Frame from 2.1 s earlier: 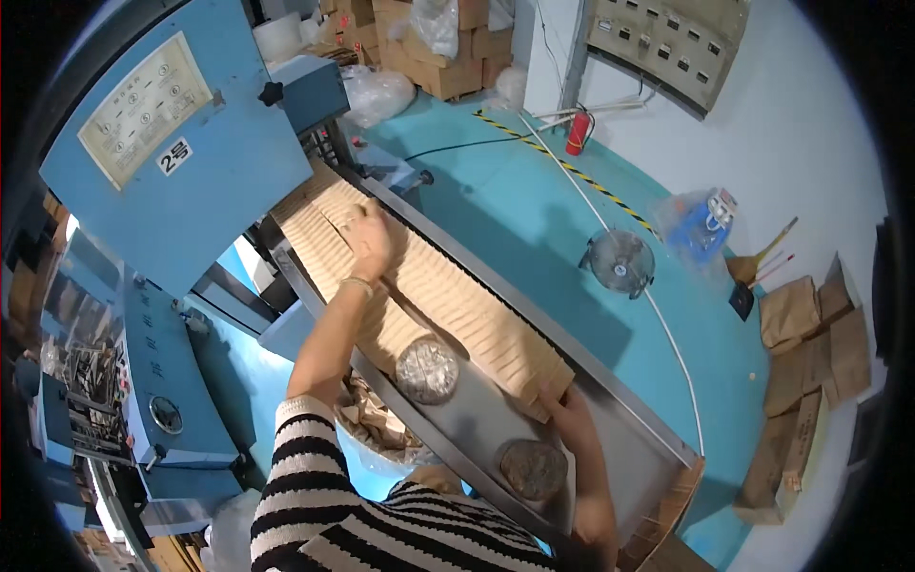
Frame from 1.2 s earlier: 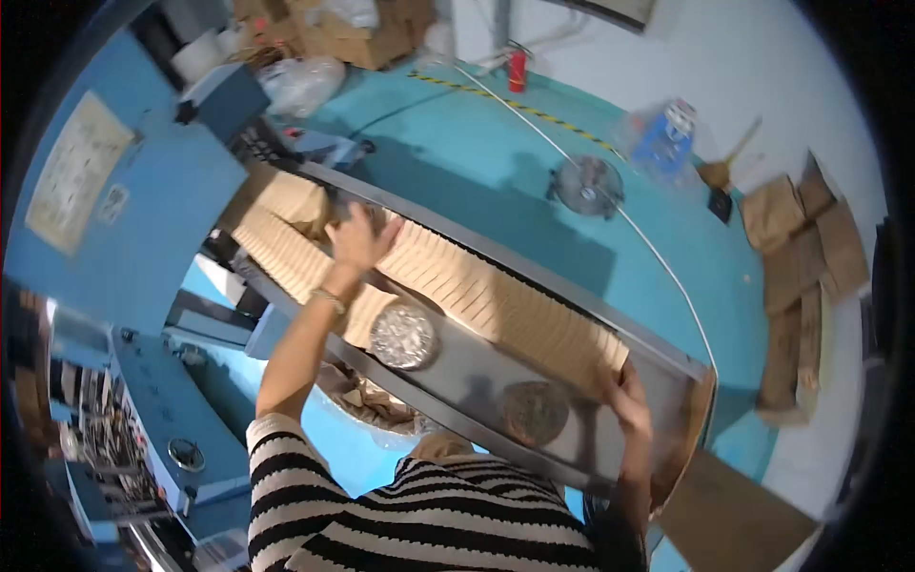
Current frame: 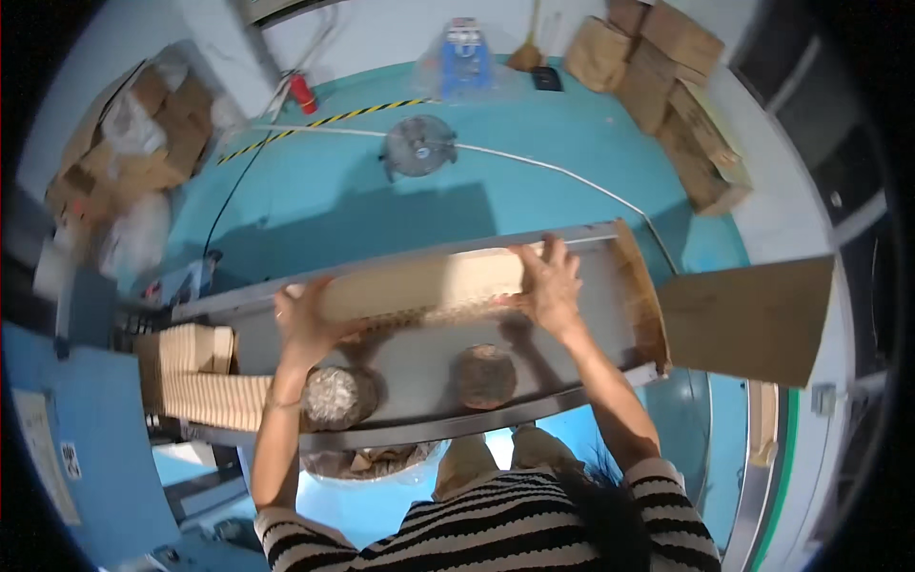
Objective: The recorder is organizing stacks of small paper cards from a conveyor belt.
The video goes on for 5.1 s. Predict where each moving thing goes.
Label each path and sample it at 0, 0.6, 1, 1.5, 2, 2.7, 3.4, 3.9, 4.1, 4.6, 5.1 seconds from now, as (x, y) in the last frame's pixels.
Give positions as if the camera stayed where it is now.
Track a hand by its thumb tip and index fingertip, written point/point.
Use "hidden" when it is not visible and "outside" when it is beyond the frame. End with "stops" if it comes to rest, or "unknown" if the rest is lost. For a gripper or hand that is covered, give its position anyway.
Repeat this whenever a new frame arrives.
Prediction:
long row of tan paper cards: (422, 287) (719, 443) (754, 533) (746, 519) (752, 516) (753, 523) (756, 522) stops
left hand: (361, 331)/(319, 279) (608, 431)/(671, 395) (751, 513)/(773, 493) (767, 473)/(759, 458) (754, 499)/(769, 483) (745, 549)/(751, 536) (748, 545)/(758, 533) (748, 542)/(756, 530) (750, 542)/(757, 530) (750, 540)/(759, 528) (754, 536)/(761, 524)
right hand: (498, 304)/(511, 249) (724, 473)/(762, 455) (729, 566)/(752, 564) (746, 558)/(738, 561) (746, 548)/(737, 549) (752, 543)/(744, 543) (754, 538)/(745, 539) stops

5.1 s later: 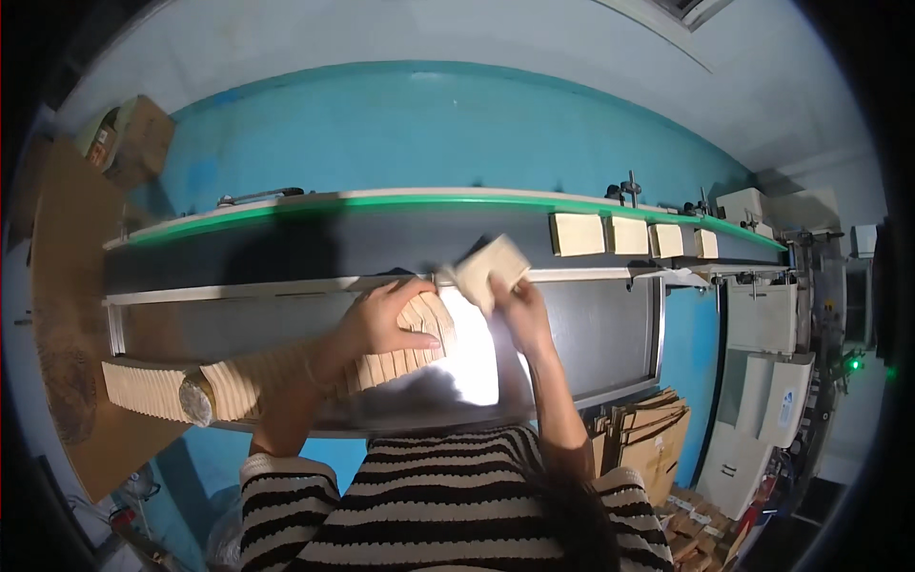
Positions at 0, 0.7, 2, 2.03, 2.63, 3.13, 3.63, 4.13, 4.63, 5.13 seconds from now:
long row of tan paper cards: (350, 369) (350, 370) (340, 367) (338, 368) (338, 368) (328, 369) (323, 374) (325, 370) (319, 370) (315, 372)
small stack of paper cards: (490, 269) (706, 254) stops
small stack of paper cards: hidden (464, 323) (679, 258) stops
small stack of paper cards: hidden hidden (425, 326) (428, 326) (454, 324) (658, 256) stops
small stack of paper cards: hidden hidden hidden hidden hidden hidden (403, 312) (395, 316) (606, 249) (606, 249)
left hand: (434, 342)/(432, 291) (425, 354)/(429, 281) (410, 346)/(407, 294) (410, 346)/(407, 294) (407, 352)/(408, 286) (405, 355)/(405, 295) (401, 359)/(407, 285) (401, 352)/(405, 283) (394, 346)/(391, 284) (385, 353)/(382, 292)
right hand: (487, 280)/(481, 286) (436, 310)/(450, 307) (441, 293)/(454, 298) (440, 292)/(453, 300) (440, 293)/(434, 307) (492, 266)/(467, 279) (424, 315)/(428, 321) (416, 314)/(431, 312) (409, 300)/(419, 297) (397, 314)/(411, 309)

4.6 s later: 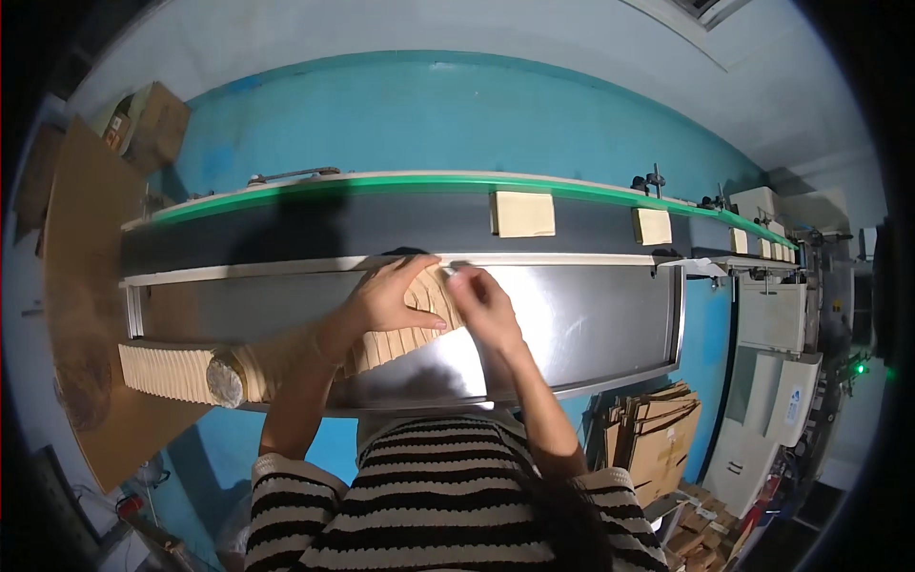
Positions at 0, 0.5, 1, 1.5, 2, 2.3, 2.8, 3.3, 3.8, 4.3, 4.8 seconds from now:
long row of tan paper cards: (360, 350) (355, 352) (352, 355) (347, 358) (338, 359) (336, 356) (330, 358) (323, 357) (303, 357) (294, 345) (283, 345)
small stack of paper cards: hidden (443, 290) (615, 228) stops
small stack of paper cards: hidden hidden (432, 295) (582, 228) stops
small stack of paper cards: hidden hidden hidden (407, 302) (410, 305) (506, 227) stops
small stack of paper cards: hidden hidden hidden hidden hidden (384, 301) (419, 226) stops
small stack of paper cards: hidden hidden hidden hidden hidden hidden hidden hidden (293, 307) (277, 303) (278, 243)
left hand: (440, 326)/(435, 264) (430, 333)/(427, 271) (426, 334)/(424, 274) (419, 339)/(417, 276) (403, 338)/(401, 281) (402, 335)/(400, 275) (390, 340)/(389, 284) (370, 341)/(367, 288) (344, 342)/(345, 290) (339, 331)/(342, 269) (319, 335)/(321, 288)
right hand: (453, 280)/(460, 278) (441, 293)/(451, 290) (435, 297)/(444, 295) (415, 303)/(435, 292) (433, 298)/(436, 303) (408, 295)/(424, 287) (413, 269)/(421, 269) (423, 238)/(417, 247) (374, 299)/(385, 302) (371, 292)/(369, 304) (345, 273)/(355, 280)

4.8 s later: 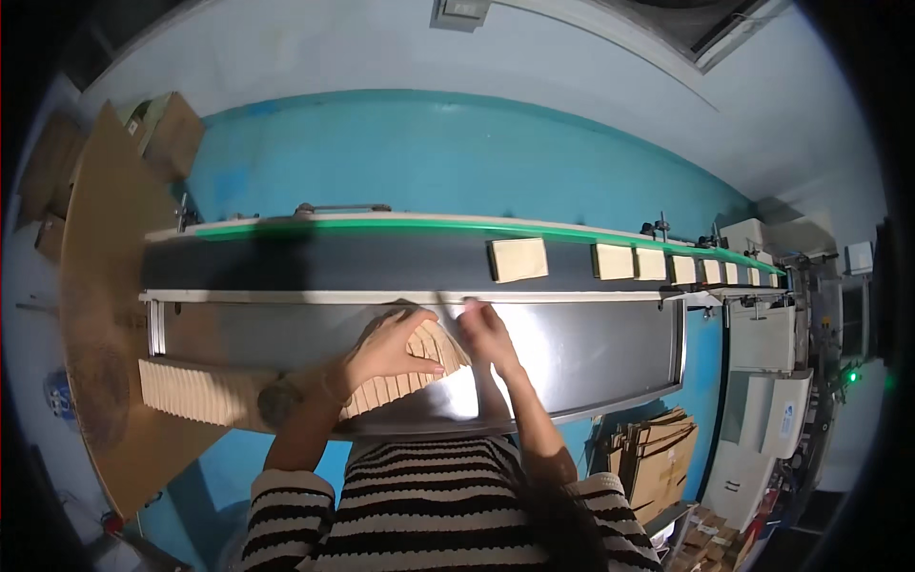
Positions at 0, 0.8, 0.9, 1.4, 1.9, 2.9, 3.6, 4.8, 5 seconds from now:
long row of tan paper cards: (386, 383) (364, 389) (362, 387) (341, 387) (328, 385) (300, 378) (287, 371) (264, 356) (260, 357)
small stack of paper cards: hidden (417, 341) (421, 330) (471, 259) stops
small stack of paper cards: hidden hidden hidden (386, 344) (438, 257) stops
small stack of paper cards: hidden hidden hidden hidden (369, 336) (431, 256) stops
small stack of paper cards: hidden hidden hidden hidden hidden hidden (296, 339) (349, 253) (349, 253)
left hand: (438, 370)/(435, 318) (411, 376)/(410, 324) (408, 375)/(404, 324) (380, 374)/(381, 326) (365, 374)/(366, 323) (327, 366)/(326, 326) (304, 369)/(306, 323) (273, 362)/(273, 322) (271, 362)/(272, 317)
right hand: (466, 303)/(463, 310) (433, 333)/(437, 334) (429, 335)/(436, 331) (402, 343)/(412, 335) (377, 339)/(394, 336) (330, 330)/(350, 323) (308, 336)/(324, 334) (308, 299)/(314, 303) (270, 334)/(289, 330)

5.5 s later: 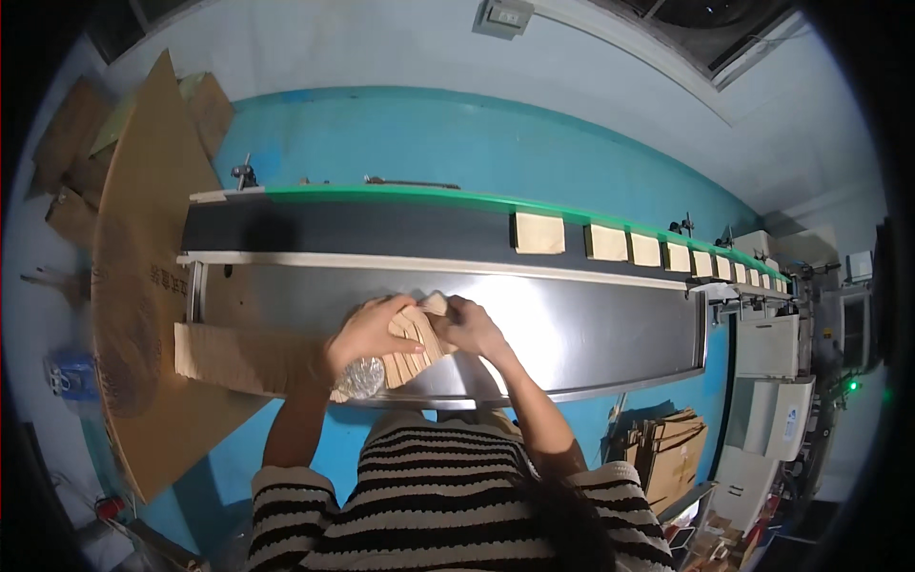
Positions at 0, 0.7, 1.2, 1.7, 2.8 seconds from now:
long row of tan paper cards: (409, 347) (389, 348) (371, 342) (353, 337) (316, 327)
round metal weight: (362, 375) (362, 375) (362, 375) (362, 375) (342, 361)
small stack of paper cards: (436, 312) (508, 230) stops
small stack of paper cards: hidden (421, 291) (458, 227) stops
small stack of paper cards: hidden hidden (386, 316) (404, 255) (451, 227)
left hand: (422, 351)/(413, 305) (395, 360)/(391, 314) (374, 353)/(370, 301) (356, 348)/(351, 310) (315, 349)/(314, 303)
right hand: (437, 316)/(447, 308) (428, 295)/(431, 297) (384, 319)/(389, 320) (404, 271)/(406, 276) (323, 311)/(339, 312)

